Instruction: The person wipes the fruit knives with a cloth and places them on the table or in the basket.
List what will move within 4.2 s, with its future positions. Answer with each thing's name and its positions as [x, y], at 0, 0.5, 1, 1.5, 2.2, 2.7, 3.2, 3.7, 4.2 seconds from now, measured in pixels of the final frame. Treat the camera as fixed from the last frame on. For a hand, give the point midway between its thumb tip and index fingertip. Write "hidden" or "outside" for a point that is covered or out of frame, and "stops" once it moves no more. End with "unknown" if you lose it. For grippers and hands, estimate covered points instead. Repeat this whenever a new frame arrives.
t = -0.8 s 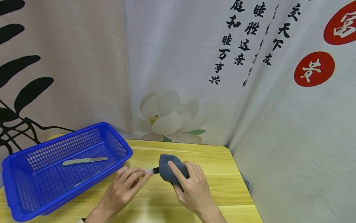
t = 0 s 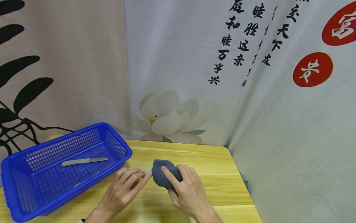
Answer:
dark gray cloth: [166, 173] [179, 169] [190, 163] [165, 172] [169, 172] [188, 166] [182, 167] [163, 172] [168, 171]
right hand: [162, 176] [175, 171] [186, 165] [161, 174] [165, 174] [183, 168] [177, 169] [160, 174] [164, 173]

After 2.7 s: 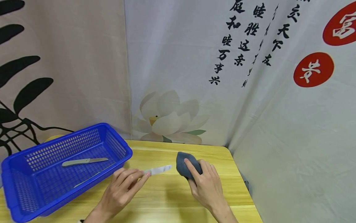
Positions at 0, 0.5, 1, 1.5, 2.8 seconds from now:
fruit knife with pale handle: [147, 172] [148, 172] [147, 173] [148, 173] [108, 154]
dark gray cloth: [188, 166] [182, 167] [164, 172] [169, 171] [195, 173]
left hand: [142, 176] [142, 177] [145, 178] [144, 176] [100, 156]
right hand: [183, 168] [178, 169] [160, 175] [165, 174] [191, 176]

